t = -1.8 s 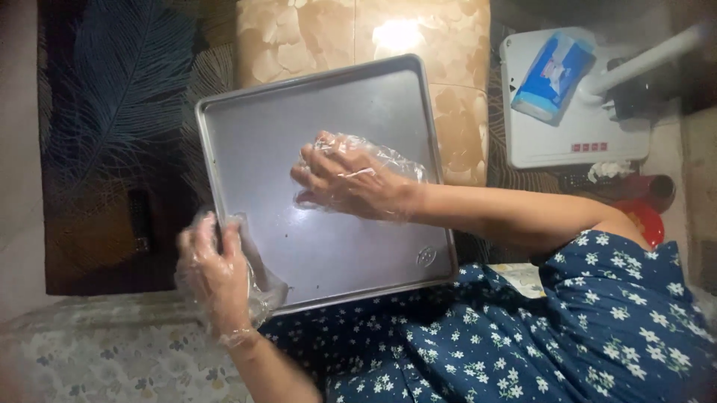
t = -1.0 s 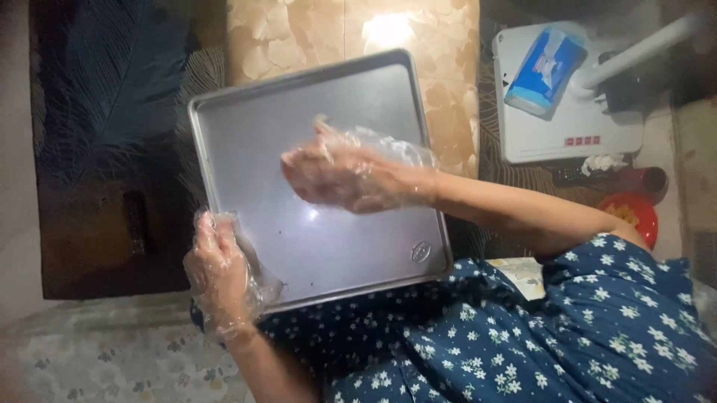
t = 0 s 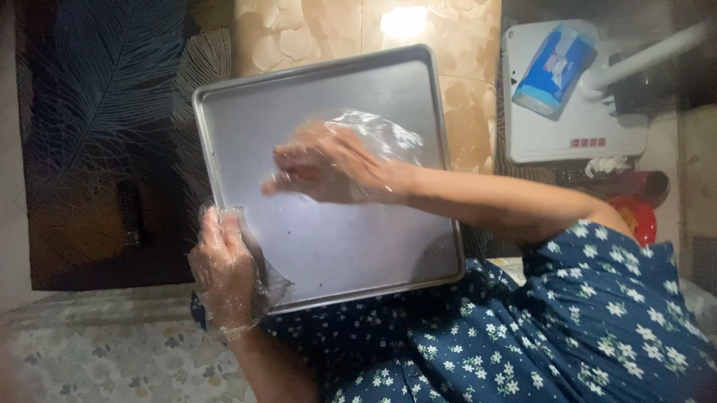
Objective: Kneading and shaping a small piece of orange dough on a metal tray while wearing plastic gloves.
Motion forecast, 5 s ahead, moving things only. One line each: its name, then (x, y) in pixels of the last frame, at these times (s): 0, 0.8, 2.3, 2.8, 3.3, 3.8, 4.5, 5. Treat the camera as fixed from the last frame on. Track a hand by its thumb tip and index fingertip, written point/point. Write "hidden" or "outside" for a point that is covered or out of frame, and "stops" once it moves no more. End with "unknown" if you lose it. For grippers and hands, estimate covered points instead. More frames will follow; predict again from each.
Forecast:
small piece of orange dough: (300, 171) hidden hidden (279, 167) (286, 169) (294, 172) (296, 203) (296, 203)
left hand: (227, 215)/(220, 211) (229, 216)/(221, 210) (225, 211)/(218, 204) (235, 214)/(214, 206) (231, 212)/(219, 203) (250, 217)/(216, 198) (362, 246)/(305, 219) (382, 247)/(376, 232)
right hand: (270, 190)/(296, 178) (280, 210)/(280, 177) (282, 200)/(282, 176) (309, 224)/(315, 203) (277, 218)/(269, 183) (273, 196)/(291, 180) (322, 176)/(273, 113) (339, 231)/(304, 95)

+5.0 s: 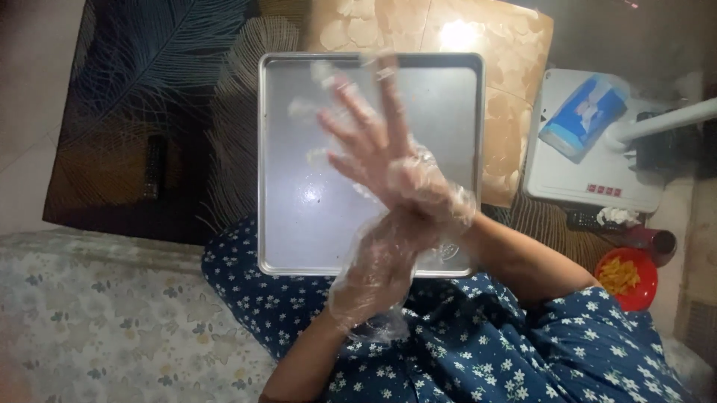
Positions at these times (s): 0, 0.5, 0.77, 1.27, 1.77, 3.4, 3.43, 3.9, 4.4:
left hand: (406, 235)/(405, 218) (416, 230)/(412, 216) (397, 231)/(397, 217) (406, 254)/(399, 233) (407, 278)/(420, 252) (407, 280)/(410, 277) (410, 286)/(415, 272) (412, 281)/(415, 281) (384, 261)/(407, 260)
right hand: (405, 178)/(388, 66) (421, 117)/(417, 53) (391, 127)/(404, 60) (342, 186)/(345, 163) (327, 171)/(350, 153) (352, 190)/(343, 166) (344, 197)/(339, 162) (327, 173)/(312, 164) (330, 187)/(341, 149)

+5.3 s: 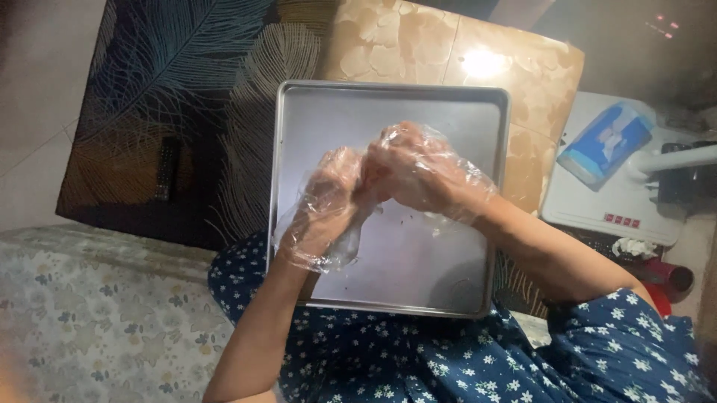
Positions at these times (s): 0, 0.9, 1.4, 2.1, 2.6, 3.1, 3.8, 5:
small piece of orange dough: (374, 170) (372, 172) (377, 177) (378, 165) (368, 174) (374, 192) (377, 167) (377, 172)
left hand: (389, 193)/(375, 167) (365, 172)/(361, 159) (381, 231)/(363, 169) (371, 174)/(362, 174) (338, 176)/(352, 155) (371, 210)/(367, 187) (364, 162)/(370, 147) (365, 185)/(357, 185)
right hand: (374, 178)/(371, 177) (388, 181)/(380, 165) (396, 173)/(375, 157) (385, 158)/(375, 162) (432, 184)/(372, 153) (381, 205)/(350, 193) (392, 168)/(376, 160) (387, 165)/(382, 169)

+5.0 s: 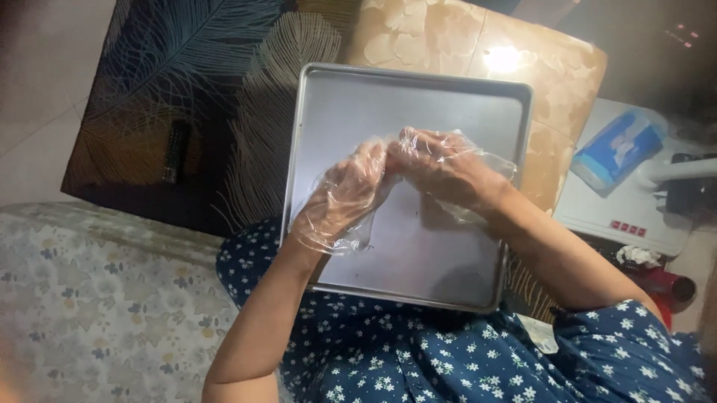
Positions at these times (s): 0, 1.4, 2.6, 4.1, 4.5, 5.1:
small piece of orange dough: (392, 165) (396, 169) (401, 187) (403, 178) (397, 166) (395, 161)
left hand: (378, 178)/(370, 177) (394, 184)/(376, 180) (383, 203)/(388, 167) (413, 218)/(386, 172) (390, 164)/(382, 165) (362, 162)/(369, 175)
right hand: (404, 157)/(399, 161) (398, 153)/(373, 167) (440, 178)/(428, 173) (414, 185)/(403, 157) (397, 169)/(382, 150) (424, 172)/(409, 169)

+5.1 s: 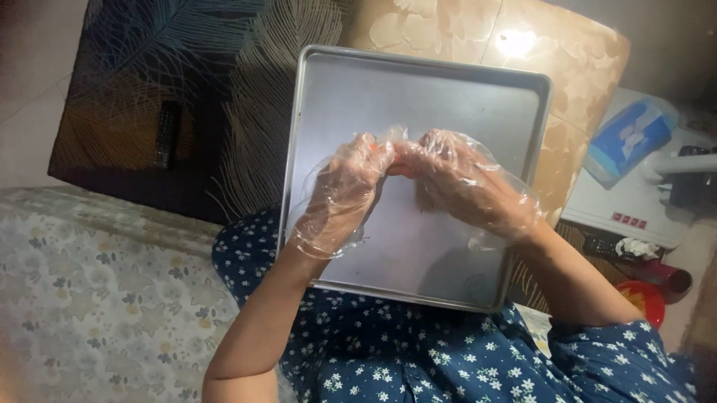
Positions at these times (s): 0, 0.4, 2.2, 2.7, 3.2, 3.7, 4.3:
small piece of orange dough: (403, 159) (408, 183) (397, 165) (397, 168) (394, 173) (391, 166) (394, 162)
left hand: (368, 159)/(375, 173) (385, 226)/(384, 162) (390, 175)/(391, 173) (373, 151)/(378, 157) (369, 184)/(370, 158) (359, 188)/(351, 143) (376, 179)/(369, 171)
right hand: (434, 171)/(418, 168) (475, 267)/(418, 200) (389, 181)/(382, 164) (403, 164)/(397, 152) (424, 192)/(403, 155) (403, 182)/(372, 168) (417, 169)/(388, 169)

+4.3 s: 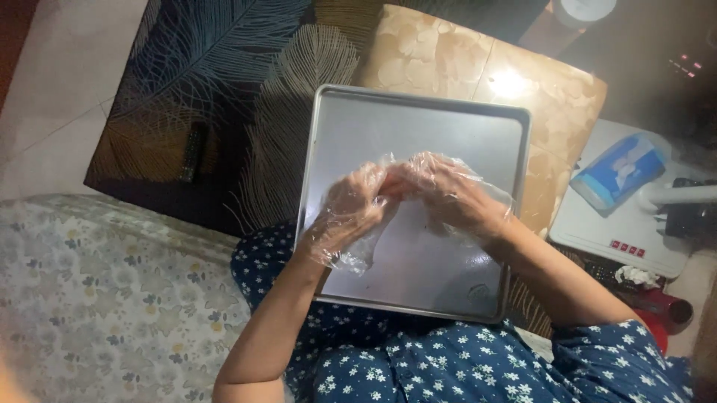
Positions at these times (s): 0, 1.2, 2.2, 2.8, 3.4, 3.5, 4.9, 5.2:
small piece of orange dough: (395, 182) (382, 188) (399, 181) (402, 179) (404, 178) (404, 181) (400, 184) (401, 172)
left hand: (380, 197)/(374, 189) (379, 200)/(368, 194) (388, 191)/(374, 189) (382, 174)/(383, 171) (386, 189)/(380, 180) (394, 199)/(390, 177) (386, 205)/(399, 173) (387, 191)/(394, 170)
right hand: (415, 189)/(390, 188) (405, 197)/(393, 174) (435, 168)/(396, 162) (428, 193)/(395, 169) (441, 186)/(408, 171) (422, 202)/(412, 177) (425, 198)/(411, 180) (411, 181)/(394, 173)

